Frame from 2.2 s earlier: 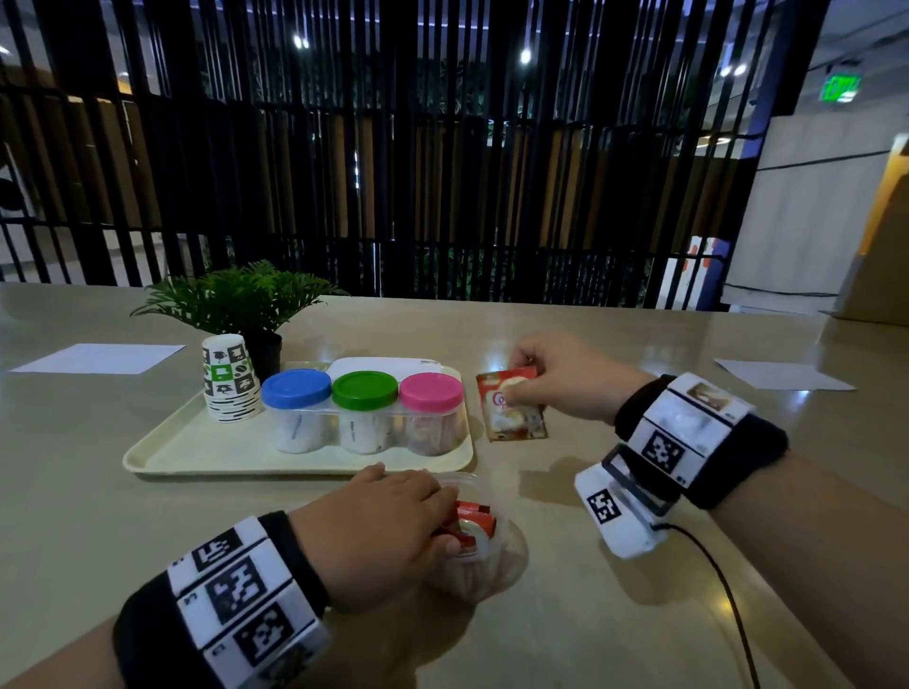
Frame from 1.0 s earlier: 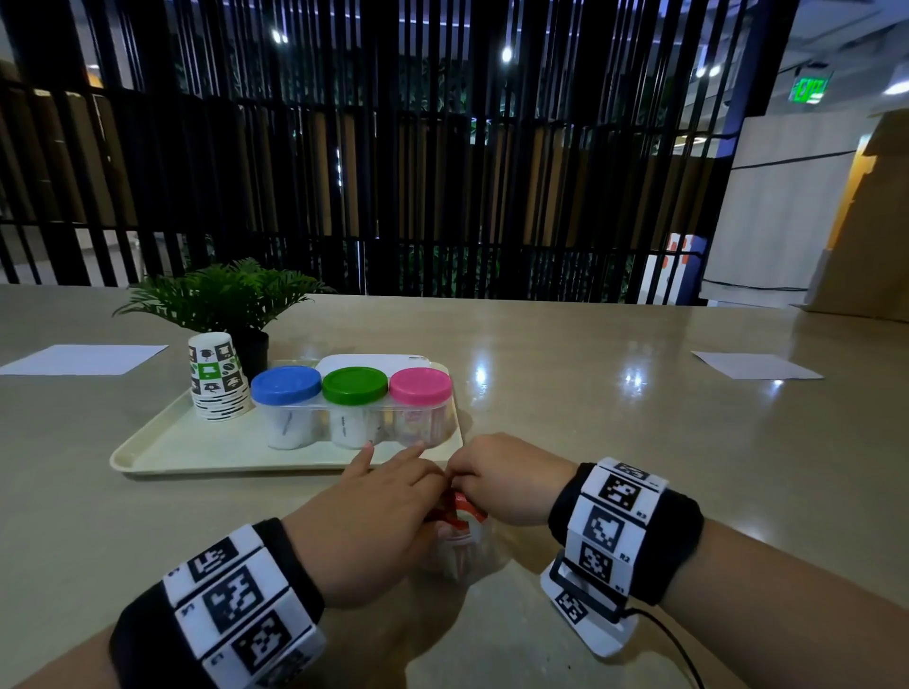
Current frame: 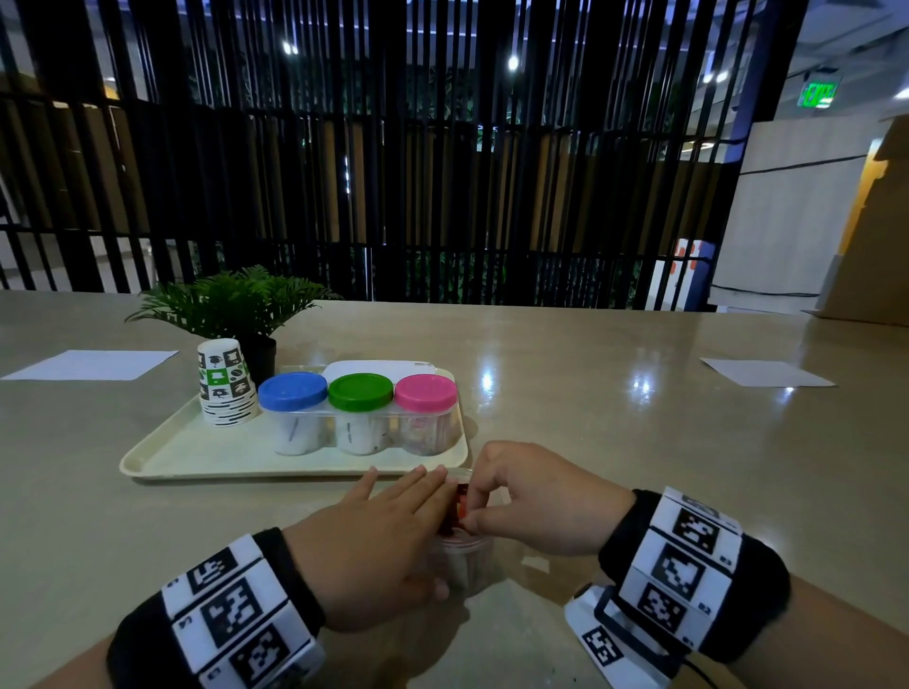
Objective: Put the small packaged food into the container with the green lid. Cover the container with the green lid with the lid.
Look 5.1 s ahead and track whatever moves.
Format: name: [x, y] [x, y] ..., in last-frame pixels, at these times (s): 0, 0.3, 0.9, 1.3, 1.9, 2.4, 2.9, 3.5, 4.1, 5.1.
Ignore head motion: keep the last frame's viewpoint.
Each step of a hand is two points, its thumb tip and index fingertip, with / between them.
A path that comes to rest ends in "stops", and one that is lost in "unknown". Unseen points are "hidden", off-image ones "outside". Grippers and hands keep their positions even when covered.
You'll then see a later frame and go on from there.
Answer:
small red food packet: [460, 503] [461, 502] [447, 505] [441, 505] [446, 500] [449, 501] hidden hidden hidden hidden
clear plastic jar with red packets: [462, 547] [462, 547] [462, 547] [462, 547] [462, 547] [462, 547] [446, 541] [444, 543] [458, 535] [492, 552]
teal-green screw lid: hidden hidden [354, 559] [354, 559] [354, 559] [354, 559] [354, 559] [353, 563] [429, 440] [501, 513]
left hand: [453, 581]/[467, 471] [461, 584]/[468, 466] [434, 478]/[442, 476] [423, 480]/[440, 480] [433, 485]/[433, 476] [437, 475]/[437, 471] [380, 515]/[399, 453] [352, 616]/[395, 520] [437, 468]/[380, 388] [466, 556]/[446, 433]
right hand: [461, 515]/[466, 524] [468, 519]/[474, 527] [468, 515]/[469, 513] [452, 504]/[452, 511] [464, 498]/[467, 492] [466, 485]/[465, 490] [446, 563]/[428, 446] [442, 560]/[429, 472] [444, 566]/[430, 471] [439, 559]/[410, 445]

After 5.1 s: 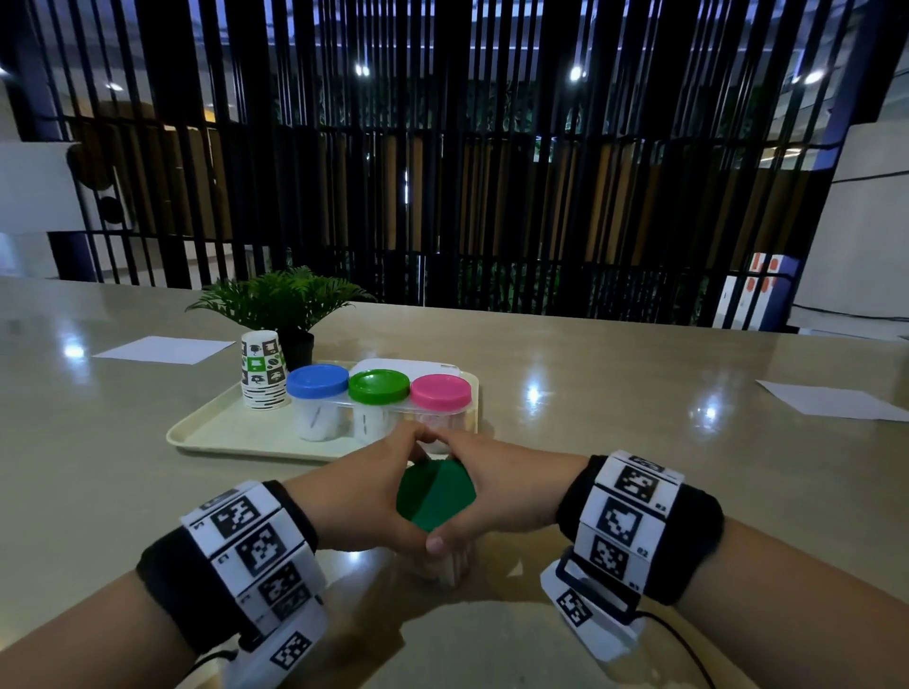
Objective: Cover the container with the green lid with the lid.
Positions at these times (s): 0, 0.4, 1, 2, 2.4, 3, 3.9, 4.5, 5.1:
clear plastic jar with red packets: [440, 537] [433, 536] [404, 460] [393, 472] [404, 473] [408, 467] [420, 469] [412, 459] [327, 433]
teal-green screw lid: [435, 493] [413, 499] [361, 411] [360, 442] [393, 447] [396, 443] [428, 449] [420, 441] [319, 393]
left hand: [446, 550]/[444, 429] [428, 563]/[455, 443] [426, 518]/[448, 436] [412, 533]/[432, 426] [421, 538]/[443, 425] [429, 530]/[445, 421] [442, 527]/[445, 427] [457, 516]/[460, 393] [349, 449]/[350, 364]
right hand: [416, 547]/[409, 438] [438, 572]/[421, 463] [404, 482]/[408, 389] [392, 479]/[406, 409] [414, 499]/[418, 388] [405, 432]/[440, 443] [415, 452]/[441, 420] [398, 475]/[423, 405] [370, 463]/[391, 403]

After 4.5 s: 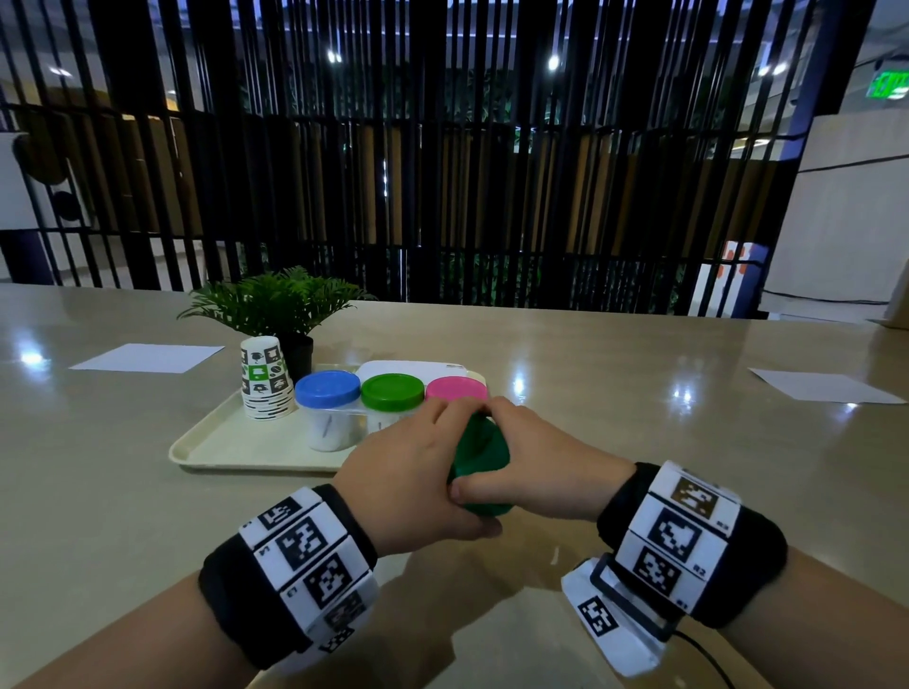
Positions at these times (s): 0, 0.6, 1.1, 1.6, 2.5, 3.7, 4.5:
clear plastic jar with red packets: [457, 475] [358, 449] [254, 390] [244, 419] [245, 421] [227, 419] hidden
teal-green screw lid: [483, 462] [363, 411] [256, 356] [246, 387] [247, 390] [229, 396] hidden
left hand: [504, 530]/[494, 401] [381, 464]/[372, 374] [275, 386]/[254, 335] [265, 419]/[245, 373] [274, 417]/[246, 370] [357, 434]/[354, 375] [356, 398]/[346, 392]
right hand: [445, 492]/[455, 414] [407, 478]/[418, 412] [405, 488]/[412, 461] [393, 493]/[400, 471] [393, 489]/[401, 470] [432, 443]/[449, 388] [460, 436]/[457, 397]

